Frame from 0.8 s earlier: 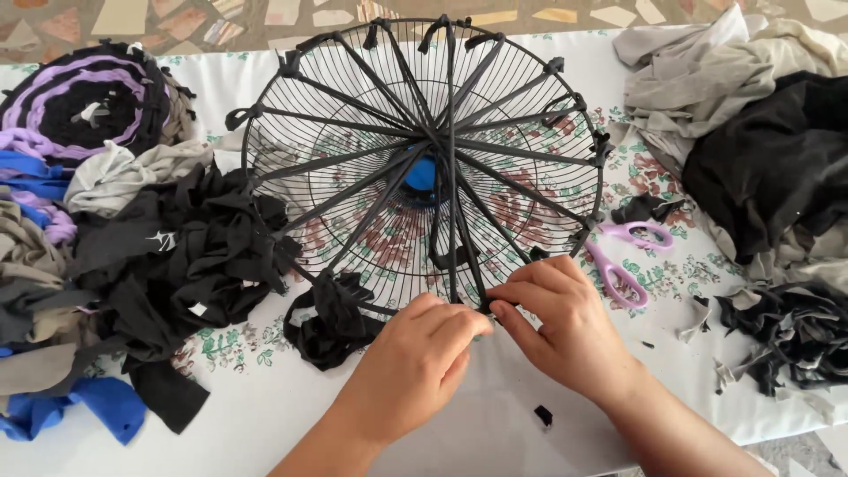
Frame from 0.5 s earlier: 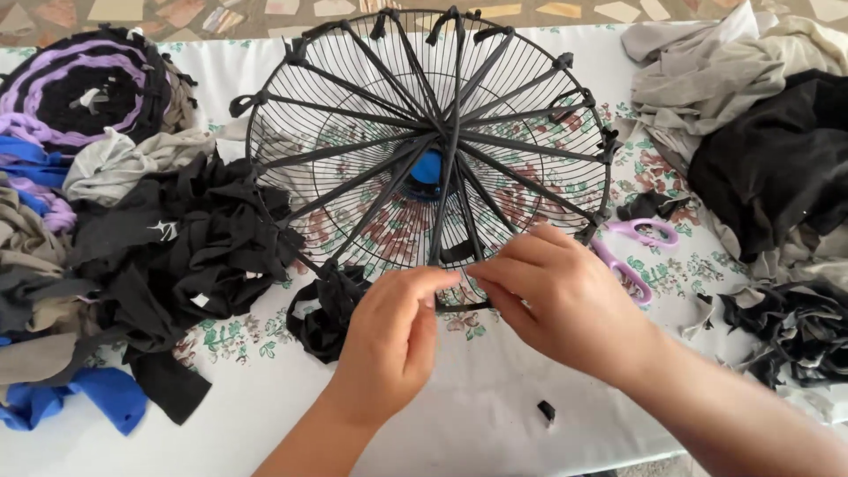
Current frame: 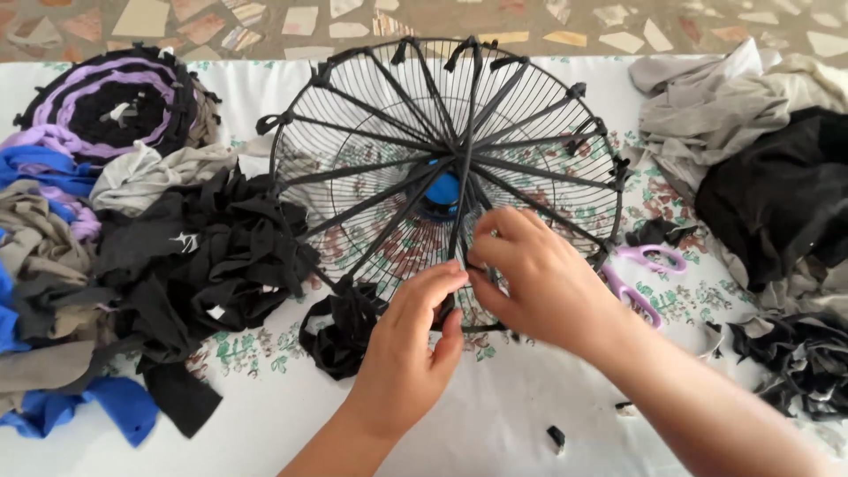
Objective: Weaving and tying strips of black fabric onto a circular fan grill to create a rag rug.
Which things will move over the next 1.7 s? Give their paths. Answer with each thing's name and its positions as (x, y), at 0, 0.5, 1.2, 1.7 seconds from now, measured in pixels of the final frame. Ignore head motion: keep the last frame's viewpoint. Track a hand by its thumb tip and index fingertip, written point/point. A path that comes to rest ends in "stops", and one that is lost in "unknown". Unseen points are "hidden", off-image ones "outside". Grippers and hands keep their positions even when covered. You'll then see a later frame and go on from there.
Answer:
black fabric strip: (454, 245) (481, 267) (450, 243) (445, 247)
left hand: (461, 311)/(462, 273) (480, 359)/(491, 346) (461, 310)/(497, 287) (495, 384)/(463, 358)
right hand: (475, 280)/(478, 264) (499, 292)/(486, 316) (527, 347)/(517, 339) (545, 298)/(523, 275)

